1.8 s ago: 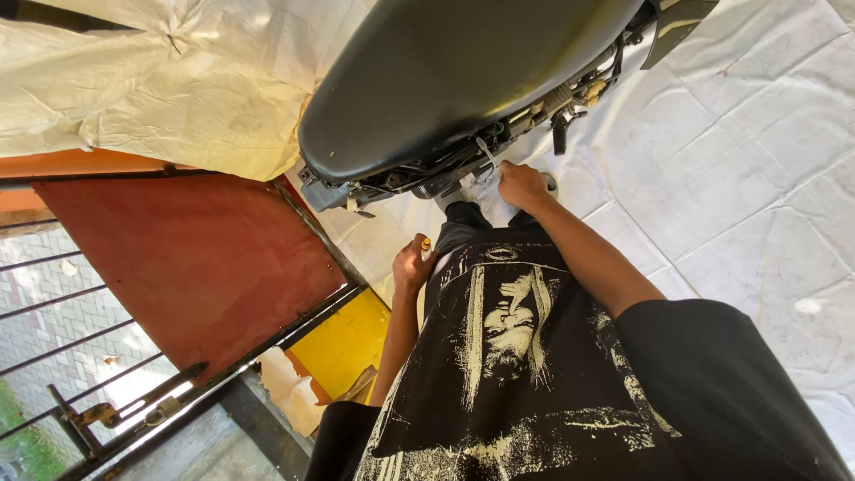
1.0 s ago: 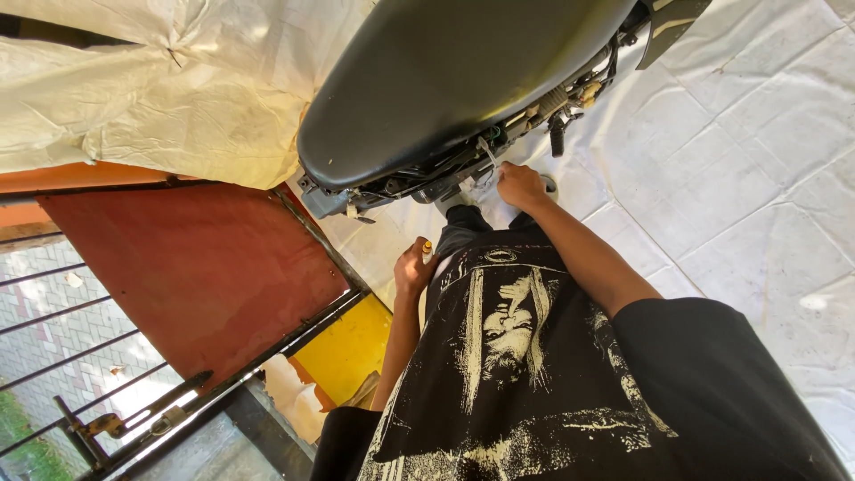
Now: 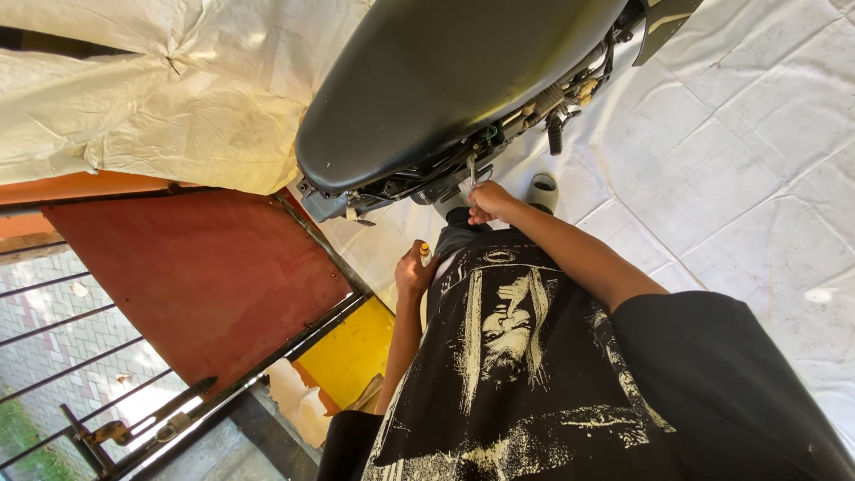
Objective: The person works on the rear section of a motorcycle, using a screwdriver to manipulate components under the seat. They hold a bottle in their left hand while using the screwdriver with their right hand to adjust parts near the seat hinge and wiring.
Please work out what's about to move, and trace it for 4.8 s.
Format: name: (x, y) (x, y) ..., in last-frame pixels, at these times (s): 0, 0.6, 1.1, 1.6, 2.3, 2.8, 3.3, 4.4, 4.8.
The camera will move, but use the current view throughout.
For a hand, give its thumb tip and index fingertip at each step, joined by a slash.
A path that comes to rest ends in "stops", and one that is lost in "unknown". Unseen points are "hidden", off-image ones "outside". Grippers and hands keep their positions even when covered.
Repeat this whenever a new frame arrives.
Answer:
slim silver screwdriver: (473, 174) (461, 179) (511, 157) (499, 186) (527, 182) (535, 177) (510, 182) (523, 174) (519, 178)
small bottle with gold cap: (425, 251) (421, 248) (420, 257) (426, 258) (417, 276) stops
left hand: (438, 258)/(426, 252) (434, 254)/(423, 246) (431, 266)/(421, 256) (435, 267)/(427, 256) (428, 282)/(419, 270) stops
right hand: (471, 195)/(469, 200) (461, 196)/(455, 201) (501, 174)/(492, 178) (497, 196)/(487, 201) (524, 203)/(512, 208) (528, 199)/(517, 202) (505, 202)/(495, 206) (515, 197)/(505, 202) (513, 201)/(504, 206)

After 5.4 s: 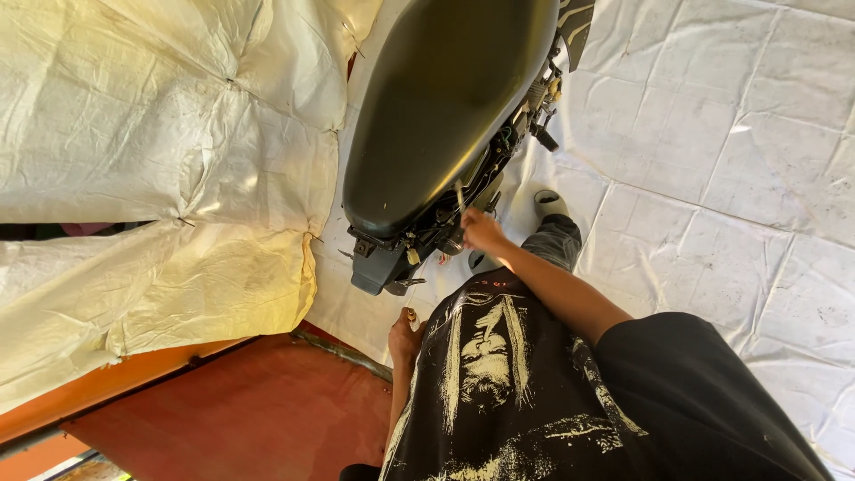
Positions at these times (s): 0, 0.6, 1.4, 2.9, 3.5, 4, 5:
slim silver screwdriver: (461, 202) (467, 196) (461, 200) (456, 204) (530, 212) (596, 210) (590, 192)
small bottle with gold cap: (413, 319) (413, 319) (413, 322) (408, 320) (416, 278) (454, 206) (456, 203)
left hand: (425, 323)/(413, 317) (426, 323)/(414, 317) (424, 326)/(413, 320) (418, 324)/(408, 318) (433, 287)/(413, 264) (459, 203)/(453, 179) (459, 200)/(448, 179)
right hand: (465, 220)/(459, 228) (471, 221)/(467, 224) (468, 222)/(464, 228) (471, 214)/(475, 218) (538, 221)/(545, 224) (609, 217)/(613, 224) (604, 193)/(605, 201)

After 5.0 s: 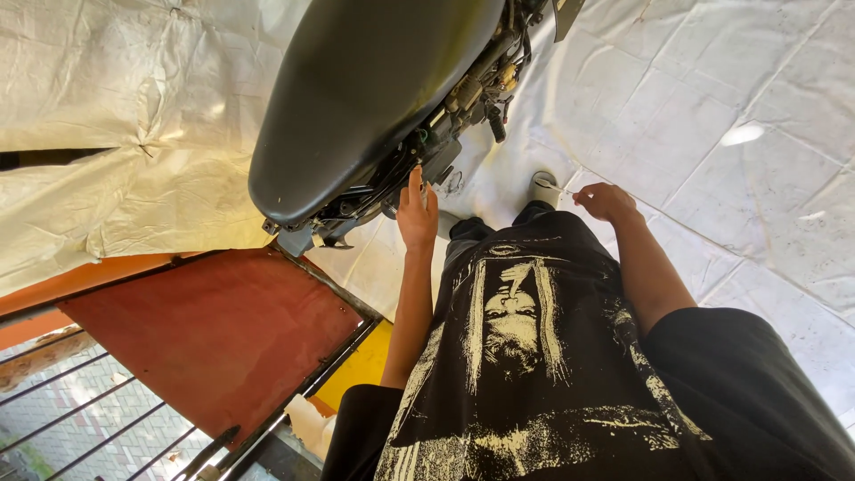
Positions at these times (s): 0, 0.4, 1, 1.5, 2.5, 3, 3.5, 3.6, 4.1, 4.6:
slim silver screwdriver: (562, 191) (556, 195) (568, 183) (585, 198) (444, 127) (448, 116) (445, 128) (451, 124) (440, 129) (444, 118)
small bottle with gold cap: (423, 191) (424, 191) (426, 201) (399, 243) (380, 264) (387, 266) stops
left hand: (428, 188)/(418, 165) (432, 185)/(420, 163) (438, 208)/(413, 180) (412, 253)/(404, 246) (395, 262)/(383, 259) (402, 266)/(392, 261) stops
right hand: (576, 195)/(575, 202) (569, 199)/(571, 205) (584, 199)/(582, 200) (583, 214)/(590, 217) (440, 145)/(432, 145) (449, 134)/(439, 133) (446, 152)/(437, 155) (453, 146)/(443, 149) (441, 154)/(433, 156) (445, 141)/(436, 142)

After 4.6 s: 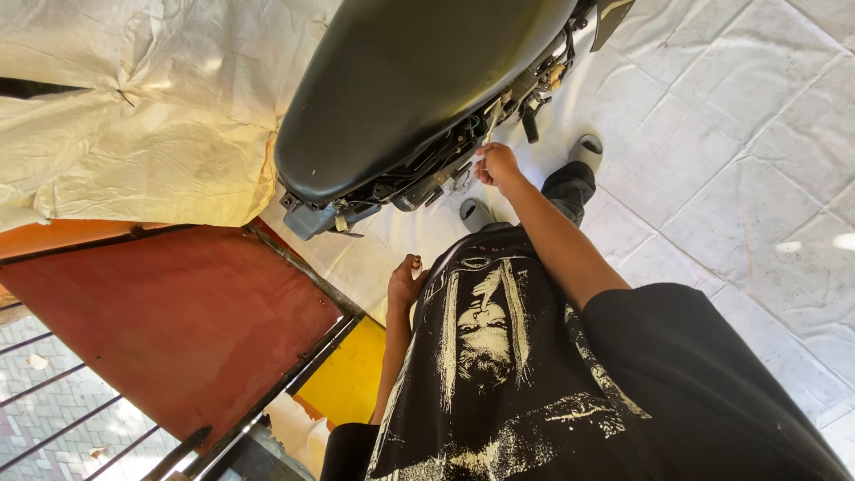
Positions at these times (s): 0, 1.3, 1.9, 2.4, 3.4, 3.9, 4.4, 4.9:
slim silver screwdriver: (490, 128) (493, 128) (485, 139) (488, 134) (481, 140) (492, 134) (480, 146) (479, 147)
right hand: (488, 151)/(478, 151) (483, 145)/(475, 147) (478, 153)/(470, 155) (481, 148)/(472, 148) (473, 152)/(464, 154) (485, 146)/(476, 147) (475, 156)/(466, 158) (472, 157)/(463, 159)

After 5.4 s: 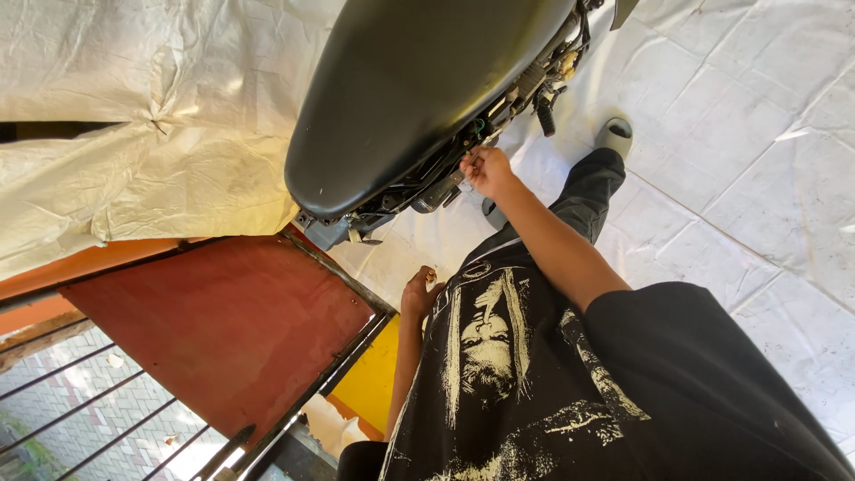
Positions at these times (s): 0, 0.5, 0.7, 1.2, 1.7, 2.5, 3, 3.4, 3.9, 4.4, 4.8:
slim silver screwdriver: (490, 139) (484, 143) (490, 136) (487, 147) (494, 137) (495, 130) (499, 123) stops
right hand: (478, 150)/(475, 150) (475, 156)/(469, 152) (483, 148)/(476, 146) (483, 157)/(475, 158) (496, 143)/(487, 144) (491, 143)/(482, 148) (497, 141)/(489, 147) (517, 137)/(511, 144) (521, 139)/(515, 145) (519, 147)/(519, 149) (522, 147)/(520, 147)

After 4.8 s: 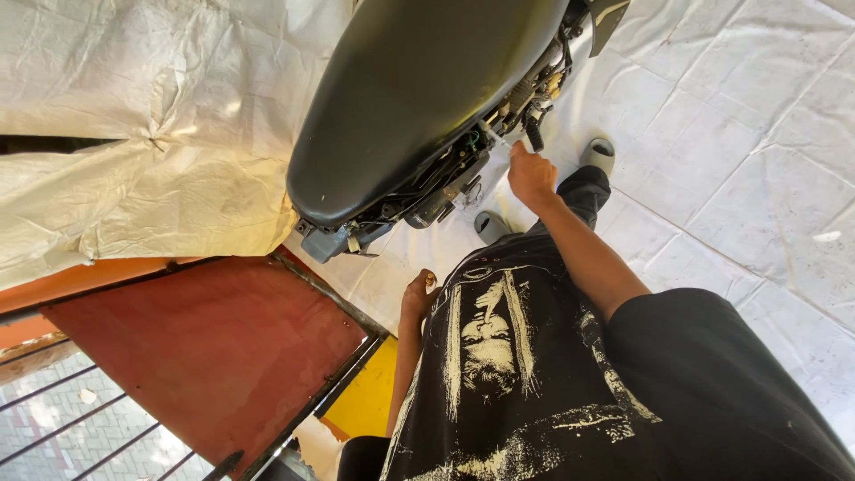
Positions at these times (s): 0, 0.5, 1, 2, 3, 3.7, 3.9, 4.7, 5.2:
slim silver screwdriver: (497, 136) (498, 138) (509, 123) (509, 127) (506, 130) (504, 135) (509, 130) (518, 125) (511, 121)
right hand: (518, 159)/(516, 159) (512, 147)/(508, 154) (525, 138)/(519, 140) (523, 142)/(519, 144) (521, 144)/(514, 152) (522, 148)/(514, 156) (524, 146)/(516, 151) (532, 135)/(521, 137) (525, 132)/(516, 134)

